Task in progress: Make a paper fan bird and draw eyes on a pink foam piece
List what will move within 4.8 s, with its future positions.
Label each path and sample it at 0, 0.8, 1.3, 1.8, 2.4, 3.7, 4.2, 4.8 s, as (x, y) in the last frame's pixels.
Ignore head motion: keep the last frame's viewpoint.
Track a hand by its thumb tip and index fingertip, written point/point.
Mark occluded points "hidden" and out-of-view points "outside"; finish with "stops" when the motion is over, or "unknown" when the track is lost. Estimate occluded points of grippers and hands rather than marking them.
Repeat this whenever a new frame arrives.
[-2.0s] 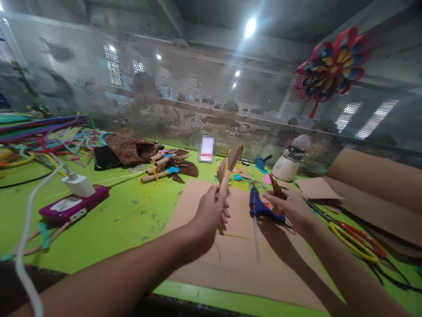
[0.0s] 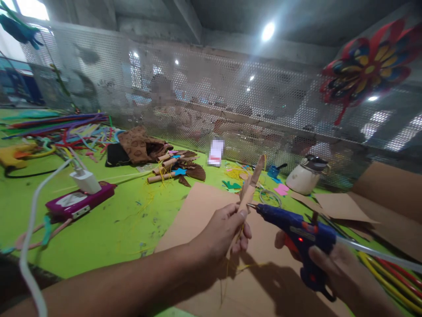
right hand: (306, 245)/(285, 245) (305, 246)/(289, 252) (301, 246)/(289, 252) (301, 246)/(289, 248) (298, 248)/(289, 247) (300, 250)/(288, 251) (300, 248)/(289, 248) (299, 249)/(291, 255)

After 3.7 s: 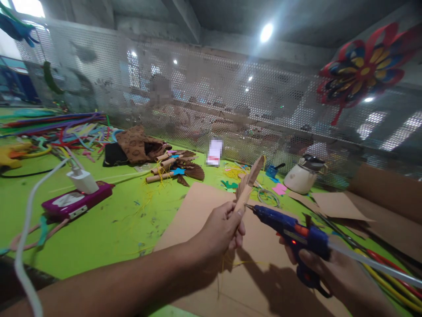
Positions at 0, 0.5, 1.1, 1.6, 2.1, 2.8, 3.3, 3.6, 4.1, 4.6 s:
paper bird body with pleated fans: (245, 195) (245, 195) (246, 195) (245, 196) (233, 186) (239, 190) (247, 194) (245, 196) (251, 196) (260, 206)
brown pleated paper wing: (308, 221) (313, 218) (309, 222) (310, 222) (303, 211) (297, 200) (269, 207) (269, 209) (282, 212) (291, 213)
blue hot glue gun: (299, 239) (303, 236) (300, 239) (301, 237) (288, 219) (271, 217) stops
left hand: (246, 209)/(244, 222) (247, 210)/(245, 220) (245, 209)/(244, 221) (246, 212)/(245, 223) (236, 201)/(236, 204) (240, 206)/(238, 213) (251, 211)/(249, 216) (253, 211)/(247, 213) (254, 215)/(253, 217) (261, 226)/(263, 222)
right hand: (297, 248)/(286, 250) (297, 246)/(286, 247) (296, 247)/(289, 253) (292, 247)/(290, 252) (280, 223)/(283, 223) (291, 209)/(281, 209) (268, 202)/(250, 217) (254, 210)/(250, 220) (263, 217)/(259, 213) (269, 220)/(266, 217)

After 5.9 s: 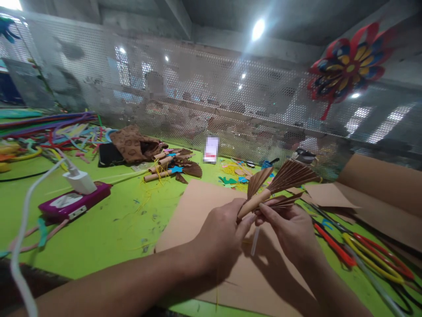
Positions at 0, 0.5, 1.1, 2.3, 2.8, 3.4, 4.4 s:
paper bird body with pleated fans: (257, 201) (259, 201) (258, 200) (271, 206) (271, 206) (266, 200) (265, 200)
brown pleated paper wing: (281, 203) (282, 205) (277, 209) (299, 215) (300, 215) (291, 205) (289, 203)
left hand: (253, 217)/(254, 215) (248, 217)/(250, 214) (249, 216)/(246, 218) (255, 224)/(257, 230) (255, 226)/(259, 229) (257, 215)/(265, 224) (256, 221)/(264, 229)
right hand: (263, 209)/(263, 210) (261, 209)/(262, 212) (254, 216)/(252, 208) unknown

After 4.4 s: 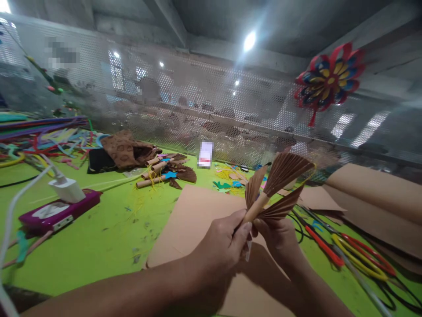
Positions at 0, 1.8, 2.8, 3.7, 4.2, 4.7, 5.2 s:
paper bird body with pleated fans: (258, 205) (233, 189) (242, 196) (248, 205) (254, 211) (233, 194) (232, 189)
brown pleated paper wing: (280, 208) (242, 179) (255, 187) (262, 200) (268, 205) (245, 185) (242, 183)
blue hot glue gun: hidden (269, 208) (269, 208) (269, 208) (269, 208) (262, 212) (260, 215)
left hand: (249, 227)/(257, 235) (239, 204)/(231, 204) (248, 212)/(245, 211) (254, 222)/(250, 222) (257, 227)/(257, 229) (234, 205)/(234, 210) (234, 201)/(229, 204)

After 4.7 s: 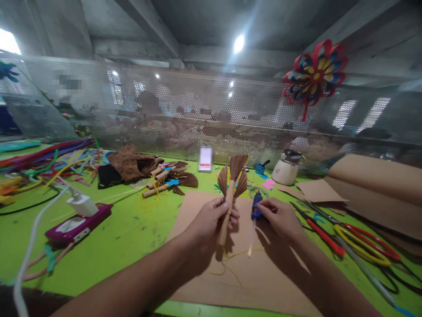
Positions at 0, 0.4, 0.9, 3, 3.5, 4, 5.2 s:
paper bird body with pleated fans: (230, 194) (229, 190) (223, 185) (231, 193) stops
brown pleated paper wing: (241, 184) (238, 183) (228, 182) hidden hidden hidden hidden
blue hot glue gun: (257, 208) (260, 211) (279, 201) (258, 214) (259, 215) hidden (264, 217)
left hand: (232, 204)/(233, 208) (232, 200)/(227, 203) (226, 198)/(223, 203) (235, 205)/(237, 216) (232, 204)/(230, 217) (233, 207)/(228, 218) (232, 212)/(229, 221)
right hand: (258, 204)/(258, 210) (273, 223)/(262, 214) (276, 207)/(271, 205) (257, 220)/(255, 230) (259, 224)/(257, 231) unknown

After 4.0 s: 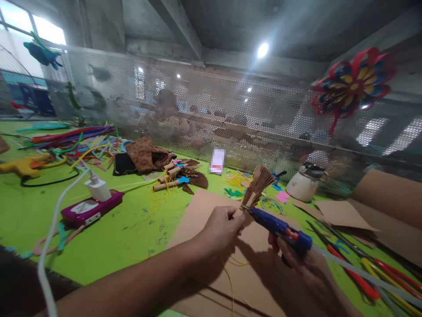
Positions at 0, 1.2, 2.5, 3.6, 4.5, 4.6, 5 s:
paper bird body with pleated fans: (249, 202) (248, 203) (241, 192) (258, 207) (260, 214) (261, 214) (257, 214)
brown pleated paper wing: hidden hidden (251, 185) (281, 204) (283, 214) (283, 214) (276, 217)
blue hot glue gun: hidden (287, 235) (281, 222) (268, 240) stops
left hand: (248, 216)/(241, 227) (245, 221)/(241, 230) (244, 205)/(245, 211) (248, 225)/(250, 223) (252, 229)/(253, 231) stops

